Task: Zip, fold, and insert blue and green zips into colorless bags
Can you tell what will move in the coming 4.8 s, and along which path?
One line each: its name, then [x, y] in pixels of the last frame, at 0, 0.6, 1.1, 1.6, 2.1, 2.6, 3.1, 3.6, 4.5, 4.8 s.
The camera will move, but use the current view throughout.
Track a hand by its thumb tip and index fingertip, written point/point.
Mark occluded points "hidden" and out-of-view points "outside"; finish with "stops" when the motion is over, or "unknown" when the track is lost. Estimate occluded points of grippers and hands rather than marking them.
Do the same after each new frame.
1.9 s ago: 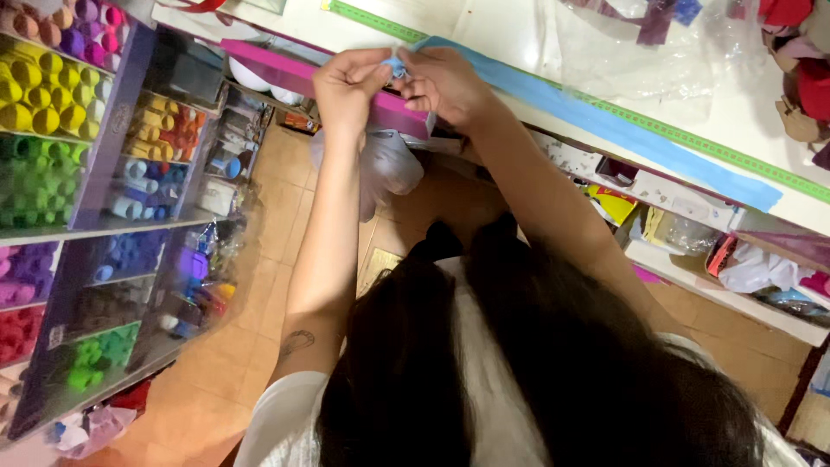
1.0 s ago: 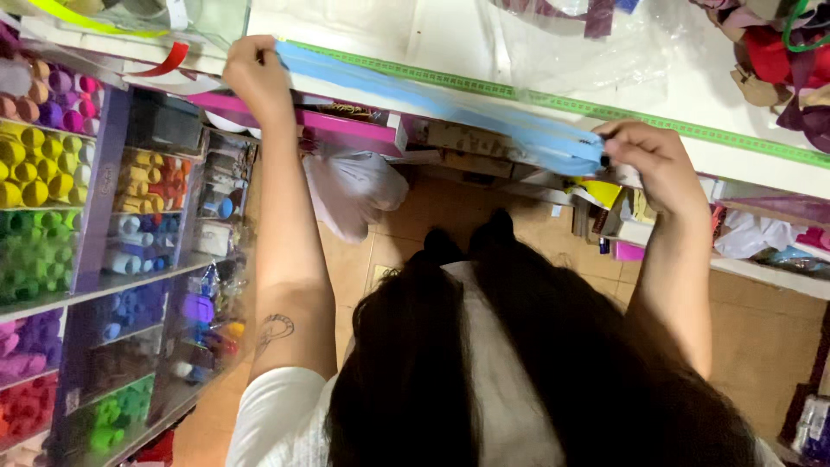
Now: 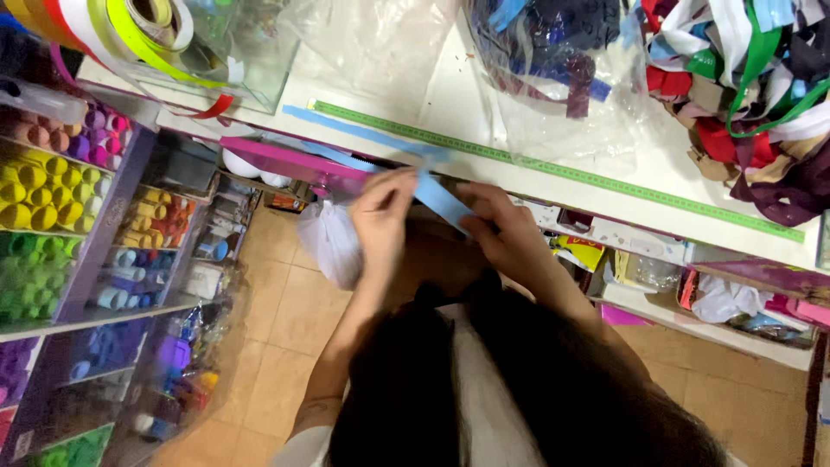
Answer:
light blue zipper: [434, 195] [468, 147] [498, 141] [497, 145] [491, 145] [499, 146] [526, 159] [487, 160] [476, 208] [518, 196]
left hand: [411, 178]/[412, 176] [305, 108]/[300, 106] [319, 106]/[277, 85] [312, 105]/[302, 93] [320, 104]/[313, 107] [315, 110]/[308, 101] [315, 115]/[303, 107] [321, 120]/[306, 111] [461, 215]/[477, 186] [444, 226]/[469, 214]
right hand: [464, 218]/[459, 183] [626, 203]/[628, 202] [645, 213]/[669, 198] [637, 220]/[658, 196] [635, 219]/[658, 198] [637, 224]/[658, 201] [652, 226]/[673, 208] [594, 209]/[623, 194] [484, 214]/[487, 210] [559, 224]/[560, 222]

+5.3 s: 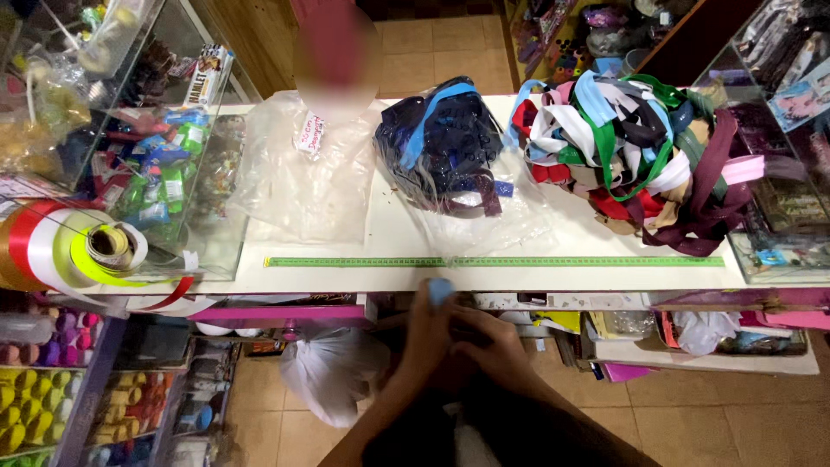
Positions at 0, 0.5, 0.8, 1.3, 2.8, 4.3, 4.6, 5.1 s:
light blue zipper: [440, 293] [499, 261] [430, 174] [398, 142] stops
green zipper: [607, 156] [607, 156] [607, 156] [607, 156] [632, 173] [471, 269] [460, 276] [458, 282]
clear plastic bag of dark zippers: [454, 166] [454, 166] [459, 168] [452, 171] [454, 196] stops
left hand: [447, 301]/[441, 296] [465, 275]/[442, 257] [441, 251]/[441, 251] [440, 262]/[440, 269] [603, 186]/[600, 188] [301, 285]/[295, 277] [302, 277]/[292, 282] [289, 286]/[286, 280]
right hand: [460, 340]/[454, 312] [501, 259]/[506, 259] [436, 177]/[439, 173] [394, 132]/[403, 129] [626, 237]/[616, 222] [632, 256]/[627, 254] [622, 258]/[626, 264] [371, 335]/[391, 335]

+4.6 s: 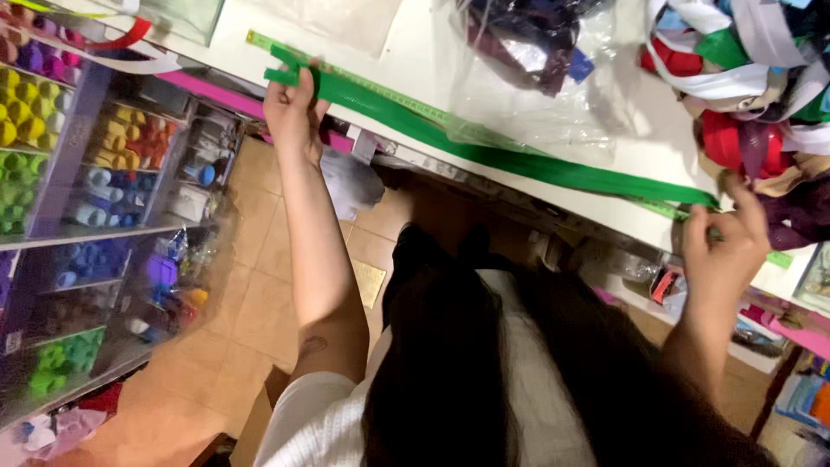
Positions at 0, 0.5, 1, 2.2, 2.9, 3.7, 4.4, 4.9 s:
green zipper: [490, 153] [490, 157] [485, 171] [410, 129] [391, 171] [396, 138] [359, 129] [383, 145]
left hand: [304, 73]/[291, 75] [285, 79]/[284, 69] [285, 81]/[281, 67] [240, 31]/[244, 30] [445, 200]/[425, 147] [389, 140]/[384, 131] [362, 132]/[359, 132] [387, 142]/[378, 148]
right hand: [701, 209]/[698, 219] [359, 180]/[383, 189] [293, 71]/[298, 106] [504, 183]/[506, 188] [426, 194]/[421, 167] [422, 173]/[421, 147] [390, 171]/[374, 141] [421, 175]/[415, 156]

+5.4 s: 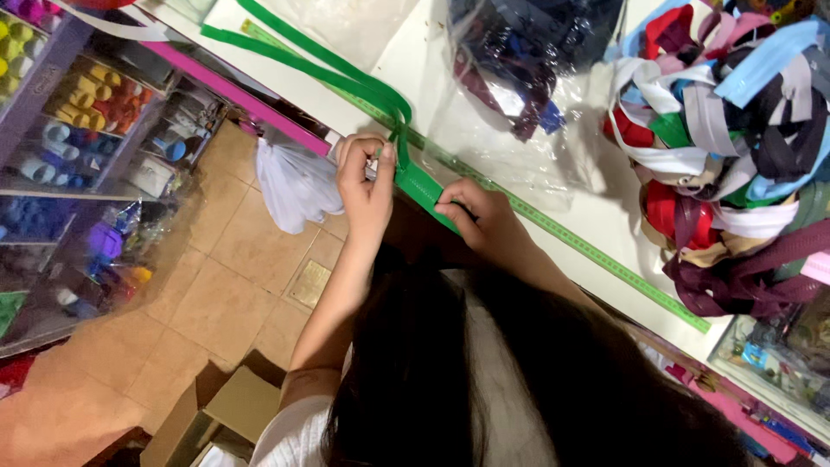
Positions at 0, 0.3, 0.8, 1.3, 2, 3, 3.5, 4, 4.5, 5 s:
green zipper: [407, 166] [430, 176] [397, 167] [428, 142] [430, 147] [445, 138] [434, 188] [469, 182] [516, 175] [515, 176]
left hand: [389, 145]/[387, 160] [386, 136]/[384, 146] [195, 51]/[197, 63] [222, 6]/[215, 20] [251, 45]/[240, 33] [379, 139]/[372, 98] [411, 202]/[427, 164] [446, 179]/[457, 184] [509, 183]/[510, 173] [482, 145]/[497, 106]
right hand: [441, 203]/[441, 197] [469, 221]/[469, 218] [540, 255]/[535, 256] [558, 248]/[569, 239] [570, 261]/[572, 256] [465, 205]/[473, 184] [469, 194]/[476, 176] [482, 222]/[482, 206] [483, 202]/[487, 193] [492, 181]/[504, 181]

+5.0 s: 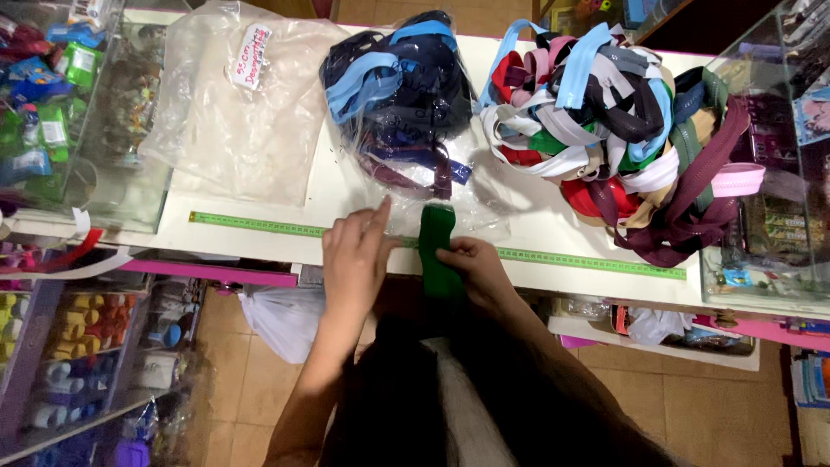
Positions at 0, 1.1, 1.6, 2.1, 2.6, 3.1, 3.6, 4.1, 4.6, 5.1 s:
green zipper: [438, 249] [370, 53] [389, 44] stops
light blue zipper: [580, 65] [580, 65] [580, 65] [580, 65] [580, 65] [580, 65] [580, 65] [589, 68] [568, 134] [588, 185]
clear plastic bag of dark zippers: [409, 119] [399, 130] [408, 128] [401, 137] stops
left hand: [401, 238]/[394, 209] [353, 225]/[353, 242] [428, 278]/[401, 264] [506, 262]/[526, 255] [545, 164]/[529, 141] [526, 172]/[516, 185] [553, 156]/[535, 120] [570, 83]/[576, 72] [527, 185]/[517, 179] [533, 327]/[538, 326]
right hand: [430, 255]/[441, 250] [380, 36]/[387, 40] [380, 239]/[381, 201] [625, 210]/[624, 196] [568, 159]/[583, 141] [611, 126]/[611, 122] [598, 142]/[603, 137] [612, 114]/[615, 90] [667, 139]/[664, 119] [600, 58]/[606, 32]

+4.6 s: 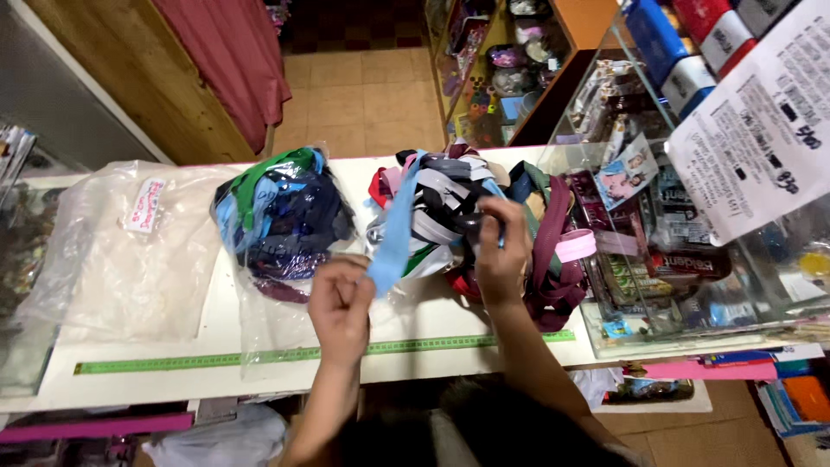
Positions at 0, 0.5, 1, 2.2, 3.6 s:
light blue zipper: [397, 227] [431, 264] [286, 299] [290, 369] [276, 366]
left hand: [368, 275]/[357, 271] [419, 407]/[422, 406] [252, 319]/[248, 293] [120, 391]/[101, 397] [63, 400]/[59, 391]
right hand: [475, 218]/[474, 202] [404, 167]/[406, 148] [343, 334]/[281, 323] [467, 351]/[447, 347] [449, 328]/[448, 326]

